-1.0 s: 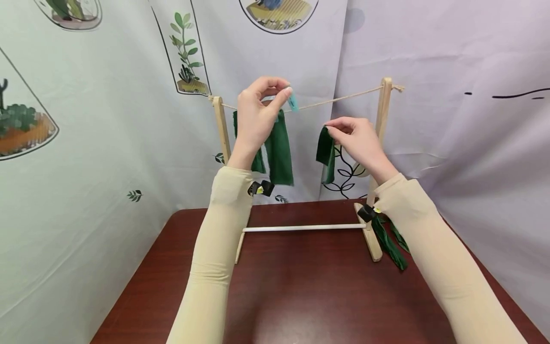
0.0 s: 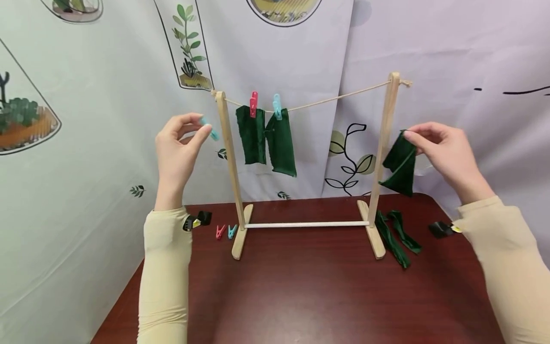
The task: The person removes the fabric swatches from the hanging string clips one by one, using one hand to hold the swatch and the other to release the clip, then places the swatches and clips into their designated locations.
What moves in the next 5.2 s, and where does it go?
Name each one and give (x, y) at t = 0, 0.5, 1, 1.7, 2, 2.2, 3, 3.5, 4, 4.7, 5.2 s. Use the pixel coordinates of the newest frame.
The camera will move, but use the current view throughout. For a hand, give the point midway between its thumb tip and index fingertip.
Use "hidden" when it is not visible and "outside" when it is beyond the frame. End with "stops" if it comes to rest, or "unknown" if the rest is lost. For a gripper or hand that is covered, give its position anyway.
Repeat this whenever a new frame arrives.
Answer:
green fabric swatch: (400, 164) (430, 179) (441, 197) (445, 221) (445, 223) (441, 225) (431, 225) (424, 225) (421, 227) (423, 230) (422, 232)
light blue clothespin: (210, 129) (206, 168) (208, 197) (205, 221) (206, 229) (207, 231) stops
left hand: (200, 120) (197, 162) (200, 191) (198, 213) (199, 223) (201, 225) (205, 227) (205, 228) (205, 230) (203, 232) (202, 235)
right hand: (404, 134) (443, 156) (452, 184) (457, 207) (454, 213) (450, 215) (437, 205) (426, 204) (420, 213) (434, 230) (432, 241)

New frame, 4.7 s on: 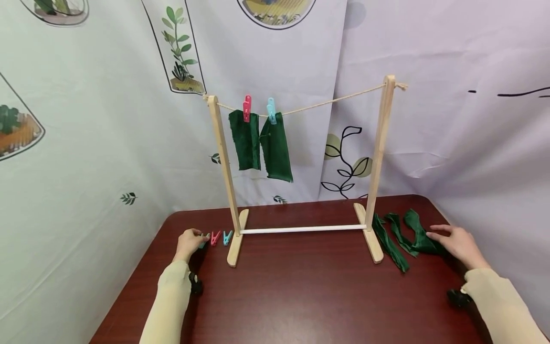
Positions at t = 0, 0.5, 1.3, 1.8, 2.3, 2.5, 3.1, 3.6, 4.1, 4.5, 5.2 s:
green fabric swatch: (423, 236) (423, 244) (424, 251) (435, 264) stops
left hand: (197, 239) (196, 242) (195, 242) (192, 230) (186, 202) (182, 193) (190, 181) (210, 165) (233, 152) (246, 135) (261, 108)
right hand: (432, 232) (430, 244) (437, 244) (433, 226) (428, 199) (430, 193) (425, 182) (398, 170) (373, 166) (348, 161) (316, 152)

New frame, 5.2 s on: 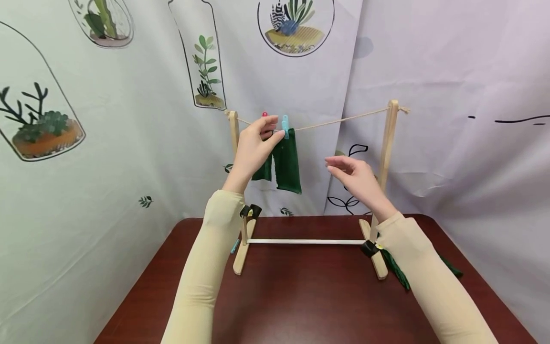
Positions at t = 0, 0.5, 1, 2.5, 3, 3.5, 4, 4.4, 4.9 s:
green fabric swatch: (287, 162) (287, 162) (287, 162) (290, 167) (292, 167) (296, 169) (303, 170) (313, 171) (336, 172)
light blue clothespin: (285, 126) (285, 126) (285, 126) (287, 133) (289, 130) (293, 116) (292, 115) (265, 111) (221, 116)
left hand: (277, 122) (284, 119) (284, 118) (284, 123) (285, 120) (291, 106) (291, 108) (266, 106) (217, 115)
right hand: (324, 164) (305, 146) (295, 141) (288, 136) (288, 136) (292, 138) (297, 139) (309, 140) (337, 137)

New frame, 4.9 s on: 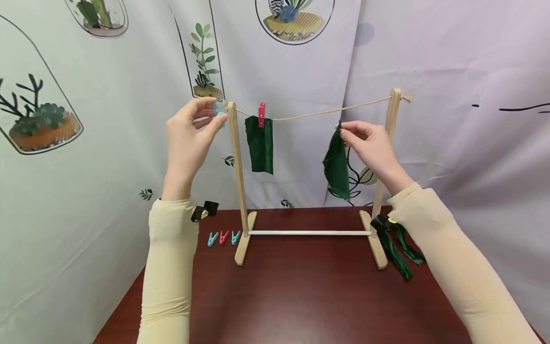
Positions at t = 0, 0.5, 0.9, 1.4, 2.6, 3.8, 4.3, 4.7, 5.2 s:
green fabric swatch: (336, 163) (380, 171) (422, 187) (456, 219) (492, 312) (463, 305) stops
light blue clothespin: (218, 108) (193, 136) (186, 159) (191, 185) (196, 248) (216, 255) (222, 258) (226, 258) (227, 257)
left hand: (215, 106) (191, 133) (184, 157) (188, 183) (193, 241) (215, 249) (221, 251) (226, 252) (226, 252)
right hand: (337, 128) (386, 131) (436, 148) (477, 180) (502, 280) (459, 277) (453, 280) stops

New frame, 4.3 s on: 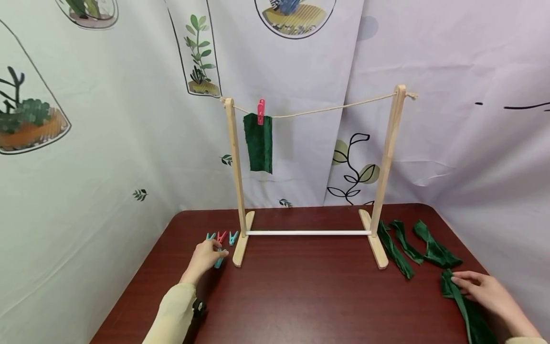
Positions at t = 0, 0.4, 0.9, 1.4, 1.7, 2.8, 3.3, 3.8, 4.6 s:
left hand: (218, 253) (223, 253) (224, 254) (225, 256) (225, 256) (226, 256) (225, 254) (224, 253) (207, 217)
right hand: (455, 281) (453, 284) (453, 283) (453, 283) (452, 283) (452, 283) (452, 284) (452, 284) (467, 232)

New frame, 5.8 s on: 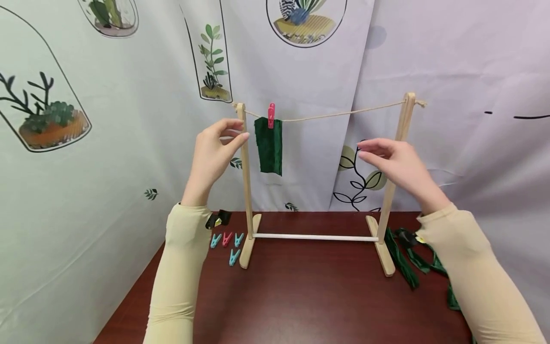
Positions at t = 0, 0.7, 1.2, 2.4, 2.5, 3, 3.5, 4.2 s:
red clothespin: (271, 116) (271, 116) (271, 116) (271, 121) (271, 121) (271, 116) (270, 105) (259, 100)
left hand: (241, 128) (267, 105) (271, 107) (269, 113) (269, 113) (269, 107) (269, 98) (259, 96)
right hand: (357, 149) (296, 132) (277, 131) stops

